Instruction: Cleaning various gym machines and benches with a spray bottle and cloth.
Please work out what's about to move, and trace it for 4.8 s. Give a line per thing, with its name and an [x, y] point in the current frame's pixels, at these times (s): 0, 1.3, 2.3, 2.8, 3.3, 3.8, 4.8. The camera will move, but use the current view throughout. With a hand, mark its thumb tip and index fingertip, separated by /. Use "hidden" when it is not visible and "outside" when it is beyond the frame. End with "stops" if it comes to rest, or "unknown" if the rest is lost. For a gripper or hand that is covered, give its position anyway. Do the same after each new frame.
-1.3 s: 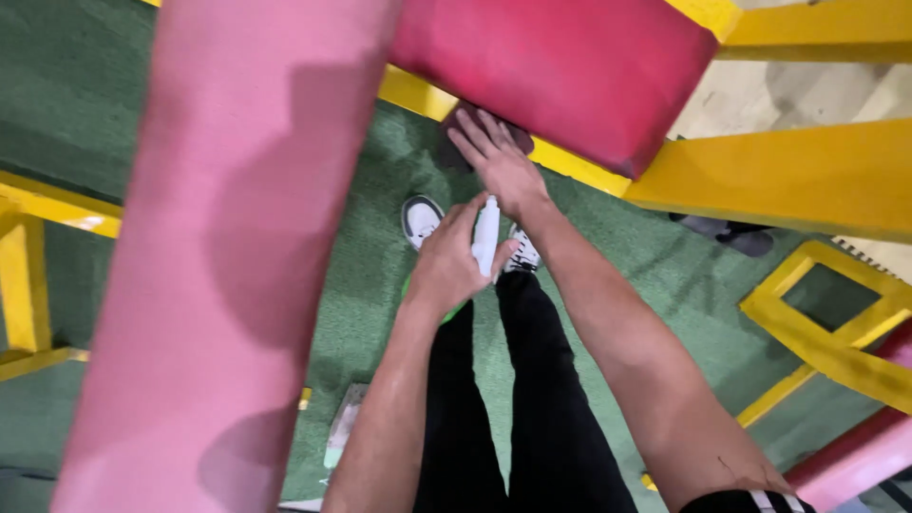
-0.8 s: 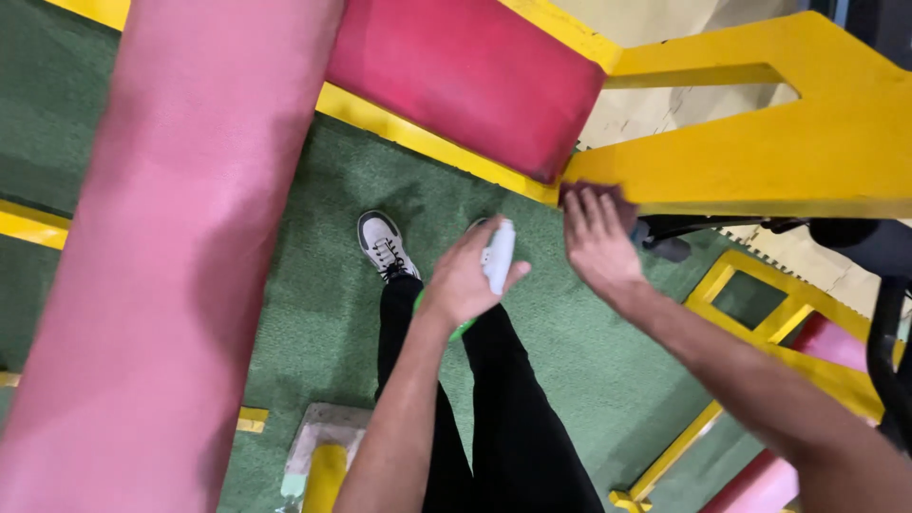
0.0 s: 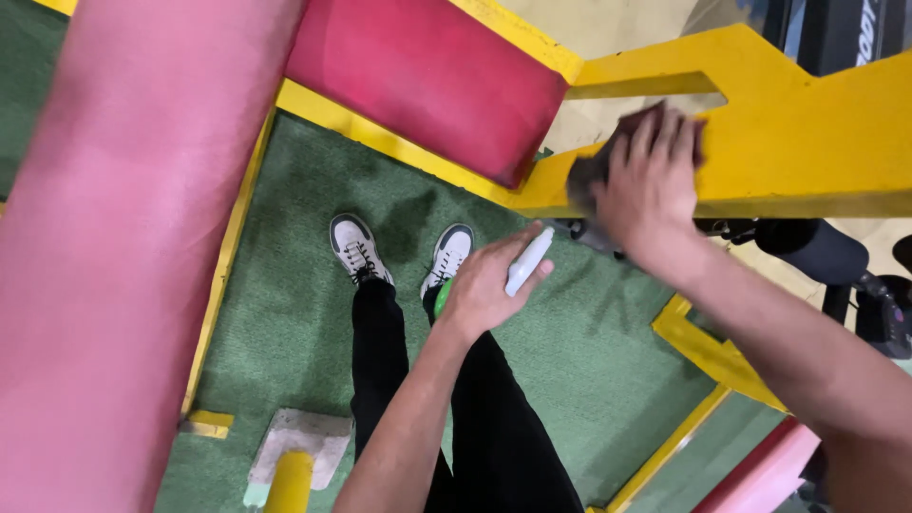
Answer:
green spray bottle with white nozzle: [522, 266] [560, 305] [612, 83] [569, 30] outside [752, 115] outside
dark brown cloth: [634, 160] [796, 117] [715, 56] [626, 70] [763, 78] [781, 138] outside
left hand: [550, 266]/[540, 227] [606, 324]/[611, 264] [654, 71]/[643, 52] [609, 16]/[594, 11] outside [826, 125]/[813, 75] unknown
right hand: [590, 193]/[619, 131] [742, 141]/[797, 80] [667, 88]/[710, 34] [597, 79]/[617, 58] [714, 99]/[744, 62] [724, 175]/[784, 99] outside

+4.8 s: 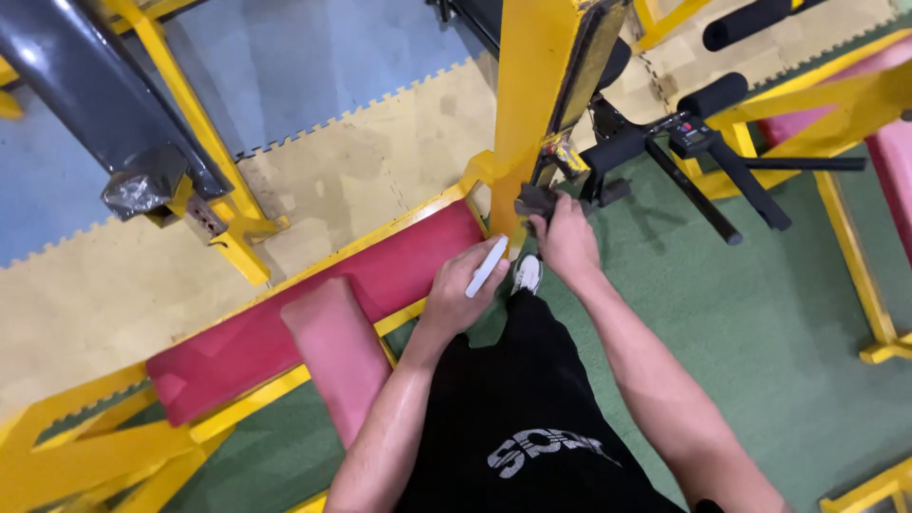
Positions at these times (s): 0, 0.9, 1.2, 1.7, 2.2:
green spray bottle with white nozzle: [484, 271] [604, 213] [605, 212] [629, 202] [601, 222]
dark brown cloth: [537, 202] [555, 115] [541, 174] [538, 138] [595, 145]
left hand: [506, 263]/[500, 237] [619, 195]/[597, 185] [618, 195]/[599, 187] [644, 185]/[619, 174] [622, 203]/[600, 184]
right hand: [535, 214]/[556, 189] [561, 126]/[547, 137] [537, 184]/[523, 217] [538, 153]/[526, 179] [602, 138]/[585, 148]

